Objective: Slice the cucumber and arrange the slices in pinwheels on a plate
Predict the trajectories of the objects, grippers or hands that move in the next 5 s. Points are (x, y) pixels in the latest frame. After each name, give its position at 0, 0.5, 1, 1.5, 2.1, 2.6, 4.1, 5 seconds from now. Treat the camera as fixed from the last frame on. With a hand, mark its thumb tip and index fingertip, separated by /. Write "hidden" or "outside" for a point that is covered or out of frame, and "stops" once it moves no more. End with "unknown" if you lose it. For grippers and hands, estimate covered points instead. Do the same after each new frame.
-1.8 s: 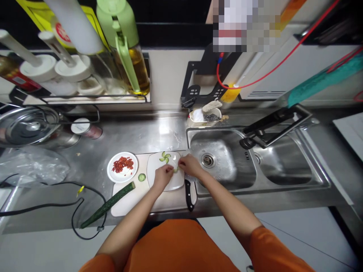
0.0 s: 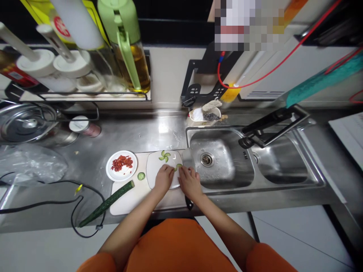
thin cucumber slice: hidden (142, 176) (141, 175) (141, 175) (142, 174) (158, 178) (177, 166) (177, 166)
left hand: (173, 170)/(175, 169) (142, 177)/(141, 173) (140, 177)/(138, 174) (140, 176)/(138, 174) (141, 178)/(139, 179) (158, 179)/(154, 179) (173, 165)/(175, 164) (174, 164)/(176, 164)
right hand: (180, 177)/(179, 167) (175, 184)/(175, 175) (171, 187)/(170, 181) (170, 187)/(169, 182) (168, 187)/(166, 182) (161, 177)/(159, 177) (180, 169)/(180, 169) (180, 169)/(180, 170)

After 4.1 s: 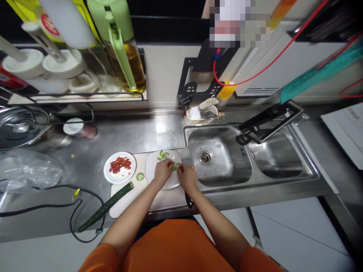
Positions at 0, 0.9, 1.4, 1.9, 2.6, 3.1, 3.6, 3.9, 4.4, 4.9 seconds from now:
thin cucumber slice: (140, 177) (140, 177) (140, 177) (140, 177) (140, 177) (140, 177) (140, 177) (140, 177) (141, 177) (155, 180)
left hand: (172, 165)/(174, 163) (173, 163)/(174, 163) (173, 163)/(174, 163) (174, 164)/(174, 165) (154, 170)/(155, 167) (139, 179)/(139, 175) (139, 180)/(139, 175) (139, 180)/(138, 176) (139, 180)/(138, 180) (152, 182)/(151, 184)
right hand: (180, 168)/(179, 168) (179, 168)/(179, 169) (178, 170)/(179, 172) (178, 170)/(178, 171) (179, 176)/(179, 177) (172, 183)/(172, 183) (171, 184)/(172, 185) (170, 185)/(171, 186) (169, 185)/(169, 185) (159, 181)/(157, 178)

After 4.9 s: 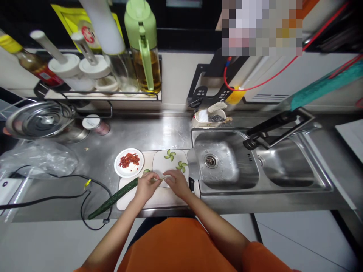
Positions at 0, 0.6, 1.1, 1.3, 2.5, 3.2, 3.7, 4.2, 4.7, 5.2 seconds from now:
thin cucumber slice: (162, 177) (170, 179) stops
thin cucumber slice: (146, 172) (146, 172) (146, 172) (146, 172) (146, 172) (146, 173) (147, 172) (151, 175) (167, 175) (168, 177)
left hand: (159, 178)/(158, 180) (167, 177)/(168, 179) (166, 181)/(169, 181) (166, 183)/(171, 180) (166, 185)/(172, 180) (145, 175)/(144, 172) (146, 173)/(145, 171) (150, 176)/(149, 176) (165, 169)/(166, 173) (167, 176)/(165, 173)
right hand: (166, 178)/(164, 175) (173, 179)/(172, 180) (172, 181)/(173, 183) (173, 184)/(173, 186) (174, 191)/(170, 185) (173, 191)/(170, 187) (172, 192)/(169, 189) (170, 183)/(167, 180) (170, 172)/(169, 173) (173, 174)/(171, 175)

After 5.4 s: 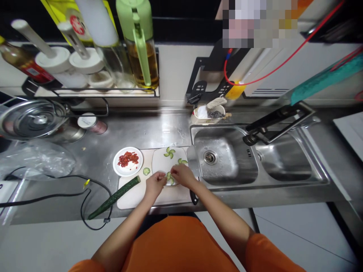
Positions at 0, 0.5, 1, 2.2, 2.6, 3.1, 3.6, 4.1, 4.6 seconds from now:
thin cucumber slice: (146, 172) (146, 172) (146, 172) (146, 172) (146, 171) (147, 170) (152, 170) (158, 166) (157, 164)
left hand: (166, 177)/(166, 176) (167, 179)/(168, 179) (167, 180)/(169, 181) (160, 178)/(163, 176) (143, 172)/(142, 170) (146, 170)/(144, 168) (151, 171)/(148, 171) (159, 168)/(157, 166) (153, 168)/(156, 165)
right hand: (173, 173)/(172, 174) (173, 174)/(172, 175) (173, 174)/(172, 175) (177, 175)/(177, 177) (176, 180)/(176, 182) (176, 183)/(176, 185) (167, 175)/(165, 173) (161, 163)/(160, 165) (161, 162)/(160, 163)

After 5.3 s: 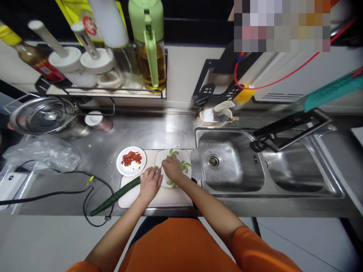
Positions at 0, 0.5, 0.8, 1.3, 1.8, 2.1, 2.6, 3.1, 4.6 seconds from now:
thin cucumber slice: hidden (149, 171) (149, 171) (149, 171) (149, 171) (149, 172) (150, 172) (149, 172) (158, 177)
left hand: (161, 176)/(162, 169) (163, 178)/(161, 168) (163, 178)/(161, 168) (163, 177)/(161, 167) (149, 173)/(148, 168) (147, 174)/(146, 173) stops
right hand: (164, 164)/(164, 166) (167, 174)/(163, 169) (166, 174)/(162, 167) (166, 174)/(161, 167) (168, 173)/(165, 168) (167, 177)/(166, 175) (166, 180)/(165, 178) (166, 182)/(165, 180) (163, 178)/(161, 179)

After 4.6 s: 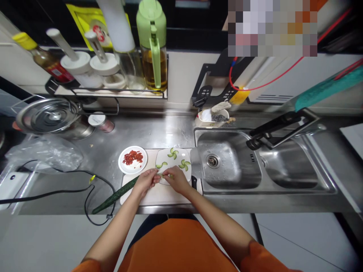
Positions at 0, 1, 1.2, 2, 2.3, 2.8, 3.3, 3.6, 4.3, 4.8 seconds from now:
thin cucumber slice: (159, 175) (163, 164) stops
small red berry: hidden hidden hidden hidden hidden hidden hidden hidden (126, 167) (160, 167)
right hand: (164, 175)/(163, 176) (167, 167)/(166, 167) (167, 167)/(166, 167) (167, 165)/(165, 166) (166, 165)/(165, 167) (167, 166)/(166, 169) (172, 176)/(170, 179) (170, 180)/(170, 182) (171, 180)/(169, 183) (169, 167)/(168, 170)

